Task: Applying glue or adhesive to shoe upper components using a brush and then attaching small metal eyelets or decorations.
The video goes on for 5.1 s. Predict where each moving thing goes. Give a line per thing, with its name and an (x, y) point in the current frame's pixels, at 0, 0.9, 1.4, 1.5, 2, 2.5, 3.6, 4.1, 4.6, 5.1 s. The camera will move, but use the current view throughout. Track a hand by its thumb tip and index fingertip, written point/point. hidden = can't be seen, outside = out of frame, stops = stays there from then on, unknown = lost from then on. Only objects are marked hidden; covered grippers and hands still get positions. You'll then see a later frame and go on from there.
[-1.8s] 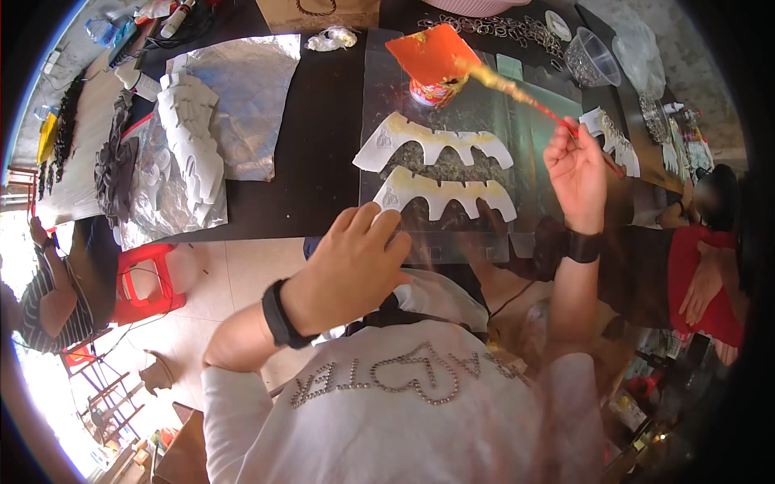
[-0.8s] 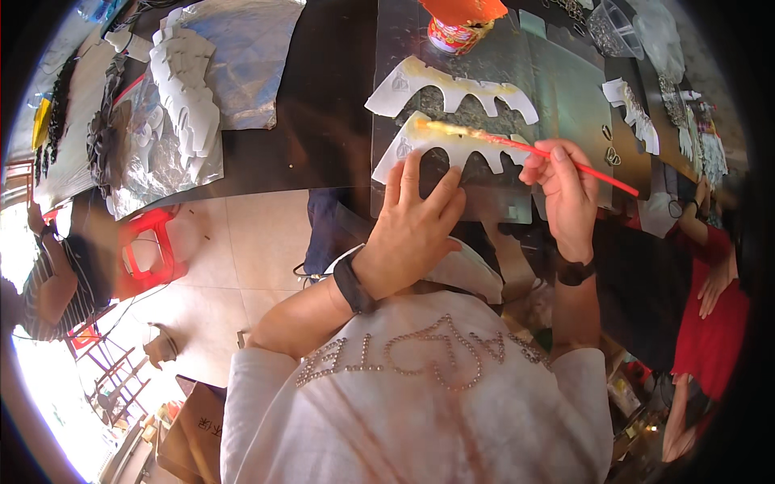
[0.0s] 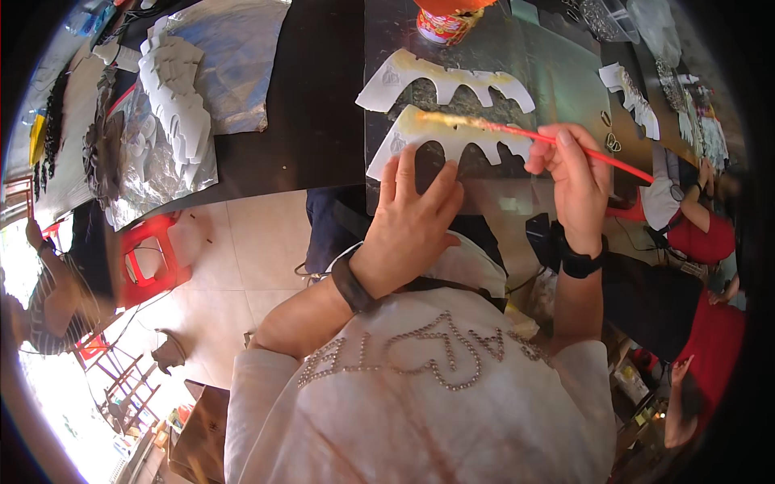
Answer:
red-handled glue brush: (538, 137) (549, 145) (552, 150) (549, 160) (556, 165) (565, 163) (572, 173) (569, 174) (572, 179) (580, 187)
left hand: (448, 242)/(458, 190) (443, 240)/(457, 190) (445, 241)/(458, 190) (446, 240)/(458, 189) (446, 240)/(459, 189) (450, 237)/(459, 187) (460, 230)/(465, 184) (480, 234)/(496, 179) (486, 231)/(495, 176) (490, 233)/(497, 178)
right hand: (565, 135)/(543, 134) (573, 144)/(552, 142) (573, 154)/(553, 149) (575, 157)/(555, 152) (580, 165)/(561, 160) (580, 164)/(562, 158) (584, 182)/(573, 173) (581, 181)/(570, 170) (586, 186)/(576, 177) (594, 191)/(584, 183)

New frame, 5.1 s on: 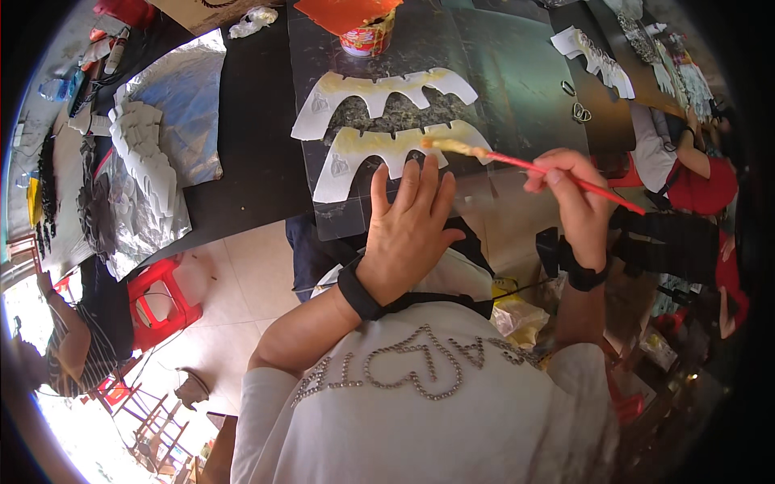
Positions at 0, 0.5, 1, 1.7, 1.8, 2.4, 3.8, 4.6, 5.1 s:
red-handled glue brush: (539, 169) (542, 167) (550, 169) (561, 171) (565, 174) (589, 163) (562, 172) (536, 72) (534, 21)
left hand: (456, 235)/(449, 179) (461, 227)/(450, 173) (467, 228)/(454, 170) (480, 226)/(479, 171) (480, 226)/(479, 171) (481, 225)/(478, 169) (477, 228)/(474, 173) (424, 204)/(411, 145) (356, 47)/(358, 21)
right hand: (556, 171)/(543, 165) (559, 168)/(546, 159) (568, 177)/(557, 166) (576, 181)/(567, 171) (577, 185)/(568, 175) (627, 181)/(612, 169) (579, 179)/(568, 172) (587, 78)/(561, 71) (565, 16)/(539, 16)

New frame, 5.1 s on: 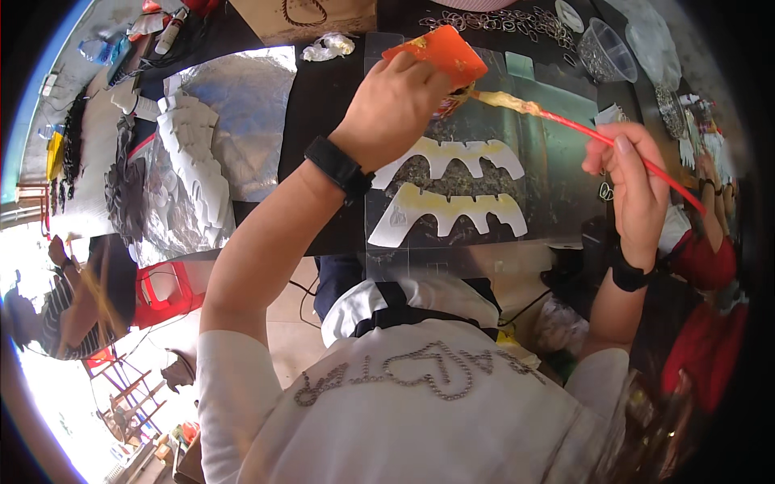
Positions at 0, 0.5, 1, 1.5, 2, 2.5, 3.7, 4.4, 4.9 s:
red-handled glue brush: (593, 134) (555, 87) (590, 120) (572, 110) (556, 131) (555, 151) (537, 172) (540, 185) (546, 195)
left hand: (431, 109)/(439, 86) (433, 82)/(430, 79) (435, 85)/(433, 78) (424, 145)/(418, 110) (432, 233)/(432, 187) (442, 239)/(446, 183) (440, 241)/(445, 185) (446, 243)/(447, 187) (461, 242)/(458, 185)
right hand: (620, 137)/(599, 130) (542, 78)/(530, 86) (627, 118)/(605, 116) (608, 117)/(588, 110) (600, 135)/(579, 130) (606, 168)/(586, 158) (552, 166)/(533, 166) (552, 182)/(537, 178) (553, 198)/(541, 195)

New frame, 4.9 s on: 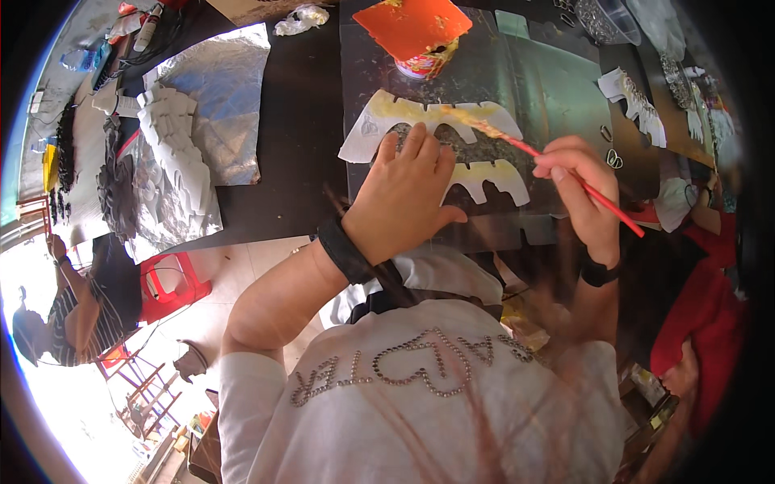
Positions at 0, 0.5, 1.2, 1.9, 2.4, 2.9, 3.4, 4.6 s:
red-handled glue brush: (547, 160) (530, 157) (549, 154) (564, 170) (567, 163) (562, 157) (563, 157) hidden
left hand: (456, 214)/(450, 151) (458, 219)/(451, 158) (459, 218)/(451, 156) (468, 221)/(475, 159) (468, 220)/(474, 158) (472, 217)/(475, 155) (484, 218)/(481, 155) (484, 214)/(485, 152)
right hand: (555, 164)/(542, 160) (538, 163)/(523, 162) (554, 160)/(540, 157) (565, 168)/(551, 165) (572, 168)/(558, 166) (571, 163)/(558, 157) (573, 165)/(566, 151) unknown

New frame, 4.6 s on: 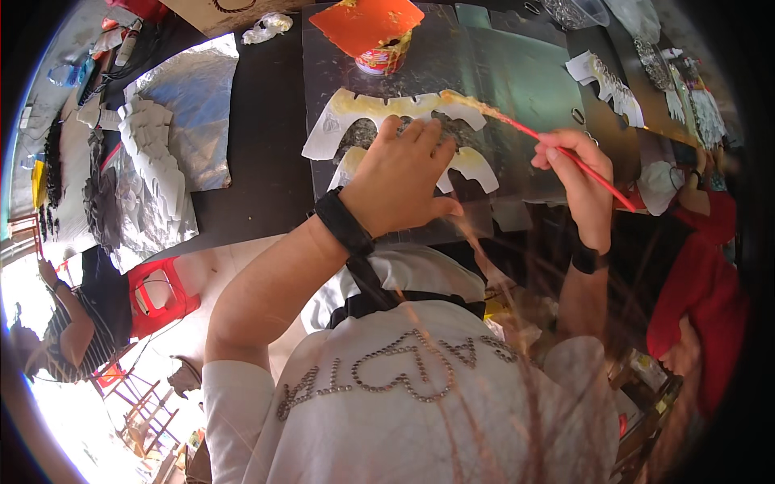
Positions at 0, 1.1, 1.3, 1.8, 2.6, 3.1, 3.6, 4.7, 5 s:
red-handled glue brush: hidden (535, 135) (527, 142) (535, 134) (577, 111) (554, 56) (481, 17) (549, 68) (526, 41)
left hand: (453, 204)/(449, 141) (449, 210)/(446, 145) (450, 210)/(446, 146) (450, 212)/(443, 151) (451, 204)/(448, 146) (365, 48)/(376, 16) (363, 40)/(364, 23) (370, 52)/(367, 18) (393, 190)/(395, 157)

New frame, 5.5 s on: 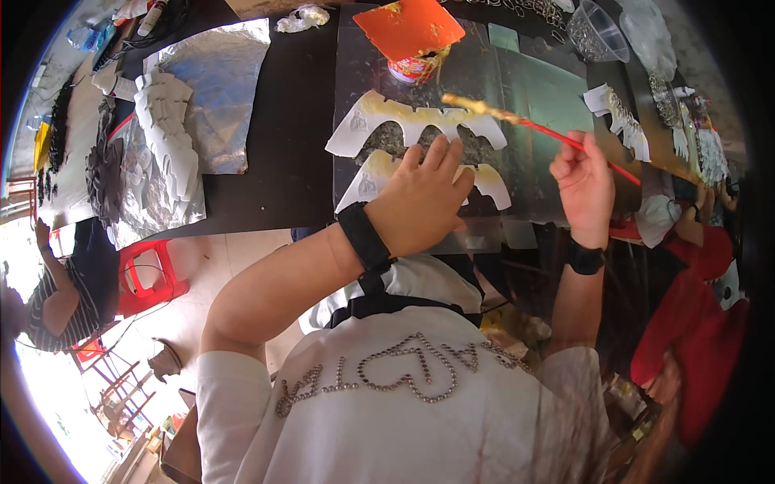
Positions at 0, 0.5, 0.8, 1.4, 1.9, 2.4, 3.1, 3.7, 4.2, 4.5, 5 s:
red-handled glue brush: (547, 132) (547, 143) (549, 150) (560, 143) (554, 115) (575, 124) (559, 162) (584, 155) (556, 147) (559, 151) (556, 130)
left hand: (453, 224)/(464, 173) (451, 223)/(467, 169) (453, 224)/(474, 164) (453, 226)/(475, 162) (453, 226)/(473, 164) (455, 234)/(467, 176) (480, 208)/(487, 151) (480, 210)/(484, 152) (481, 210)/(482, 154) (464, 215)/(466, 162) (445, 214)/(446, 159)
right hand: (592, 137)/(572, 135) (572, 139)/(551, 140) (573, 143)/(553, 145) (590, 141)/(568, 140) (598, 133)/(575, 121) (621, 144)/(601, 135) (574, 169)/(564, 161) (613, 172)/(601, 159) (577, 152)/(564, 146) (589, 158)/(574, 146) (583, 150)/(566, 138)

